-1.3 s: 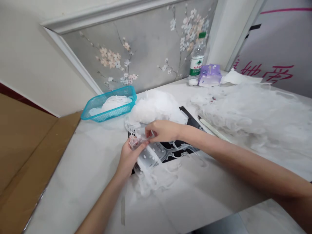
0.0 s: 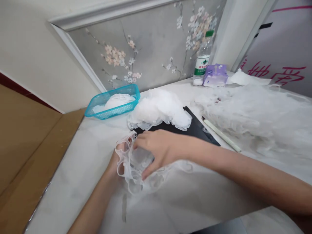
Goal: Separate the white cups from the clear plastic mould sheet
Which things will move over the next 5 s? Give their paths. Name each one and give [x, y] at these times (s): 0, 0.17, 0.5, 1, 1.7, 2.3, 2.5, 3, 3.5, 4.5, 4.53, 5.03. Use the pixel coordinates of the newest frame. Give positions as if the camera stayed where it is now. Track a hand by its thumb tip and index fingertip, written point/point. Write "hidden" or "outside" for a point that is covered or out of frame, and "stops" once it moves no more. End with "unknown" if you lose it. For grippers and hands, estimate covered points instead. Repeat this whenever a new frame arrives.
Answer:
clear plastic mould sheet: [136, 166] [134, 160] [139, 152] [146, 156] [147, 166] [147, 165] [146, 166] [146, 166] [146, 166] [145, 171] [145, 171] [146, 168]
white translucent cup: hidden hidden [152, 120] [150, 129] [150, 133] [148, 122] [152, 109] [148, 128] [156, 110] [150, 137] [149, 135] [163, 107]
left hand: [132, 132]/[133, 141] [133, 135]/[132, 143] [127, 135]/[135, 142] [148, 139]/[148, 139] [148, 139]/[145, 138] [147, 143]/[142, 142] [144, 146]/[140, 144] [144, 151]/[141, 150] [146, 140]/[140, 150] [135, 134]/[136, 145] [135, 135]/[135, 145] [140, 141]/[136, 148]
right hand: [143, 174]/[135, 149] [144, 156]/[141, 152] [160, 112]/[160, 112] [156, 122]/[152, 118] [150, 138]/[148, 142] [153, 113]/[153, 116] [161, 105]/[161, 108] [149, 120]/[151, 127] [164, 101]/[164, 108] [146, 127]/[150, 131] [147, 125]/[151, 129] [173, 95]/[173, 101]

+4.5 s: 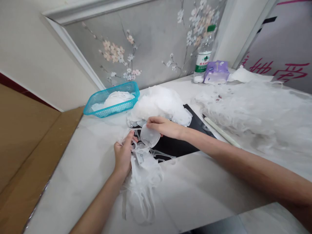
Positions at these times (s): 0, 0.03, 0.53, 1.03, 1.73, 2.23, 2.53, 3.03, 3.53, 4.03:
clear plastic mould sheet: [144, 169] [144, 169] [146, 167] [146, 165] [147, 163] [147, 157] [146, 157] [163, 145] [164, 141] [165, 142]
white translucent cup: [150, 135] [148, 133] [163, 105] [163, 111] [158, 116] hidden hidden hidden hidden hidden
left hand: [135, 133]/[135, 144] [135, 134]/[135, 144] [139, 139]/[136, 146] unknown
right hand: [146, 125]/[150, 129] [147, 123]/[150, 128] [173, 93]/[173, 99] [154, 107]/[158, 108] [154, 102]/[156, 105] [160, 106]/[162, 98] [146, 136]/[152, 135] [175, 114]/[174, 102] [157, 123]/[152, 119] [147, 131]/[147, 135]

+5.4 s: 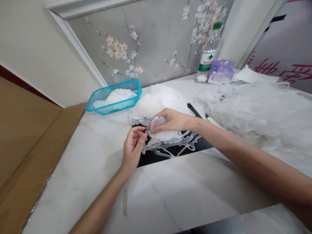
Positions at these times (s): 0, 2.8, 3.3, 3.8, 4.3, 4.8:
clear plastic mould sheet: [168, 142] [168, 143] [161, 144] [159, 146] stops
white translucent cup: hidden hidden [138, 126] [133, 129] [134, 125] [132, 124]
left hand: [145, 135]/[146, 132] [145, 142]/[142, 130] [134, 128]/[133, 129] [135, 129]/[133, 127] [139, 130]/[134, 126] [136, 128]/[129, 127]

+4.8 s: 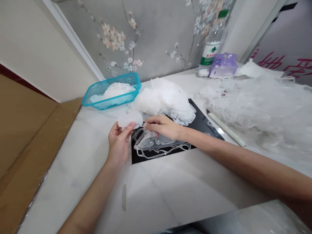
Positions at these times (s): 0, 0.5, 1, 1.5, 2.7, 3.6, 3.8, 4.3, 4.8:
clear plastic mould sheet: [158, 143] [166, 138] stops
white translucent cup: [130, 120] [132, 118] [143, 137] [145, 143] [147, 147] [146, 152] [146, 150] [149, 154] [180, 105]
pale pen-shaped craft knife: [226, 128] [226, 128] [226, 128] [219, 128] [193, 136] [182, 138] [194, 137] [181, 143] [192, 107]
left hand: [135, 124]/[127, 122] [135, 127]/[128, 122] [150, 138]/[145, 134] [143, 136]/[137, 126] [151, 140]/[152, 125] [153, 144]/[154, 125] [152, 142]/[150, 121] [155, 145]/[147, 114] [131, 124]/[130, 123]
right hand: [145, 127]/[151, 132] [145, 122]/[153, 126] [172, 123]/[166, 119] [220, 128]/[212, 122] [167, 136]/[165, 139] [167, 136]/[167, 137] [172, 121]/[164, 117] [158, 141]/[170, 134] [188, 101]/[193, 96]

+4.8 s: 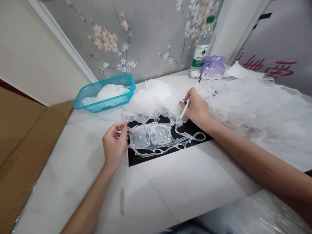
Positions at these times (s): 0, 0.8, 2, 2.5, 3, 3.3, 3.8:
clear plastic mould sheet: [161, 140] [154, 139] [167, 135] [159, 138] [149, 134] [151, 133] [150, 135]
white translucent cup: [141, 137] [145, 131] [195, 90] hidden hidden hidden hidden
white translucent cup: [161, 134] hidden [175, 121] [159, 140] [155, 128] [157, 128] [240, 70]
pale pen-shaped craft knife: [186, 107] [157, 145] [211, 87] [181, 114] [166, 147] [171, 144] [250, 83]
left hand: [127, 127]/[126, 125] [116, 123]/[120, 135] [151, 140]/[153, 148] [138, 130]/[140, 134] [153, 137]/[145, 132] [152, 135]/[146, 130] [136, 137]/[134, 143]
right hand: [182, 102]/[186, 97] [151, 138]/[150, 137] [207, 78]/[204, 82] [171, 113]/[170, 108] [153, 142]/[154, 140] [158, 134]/[156, 136] [247, 71]/[242, 75]

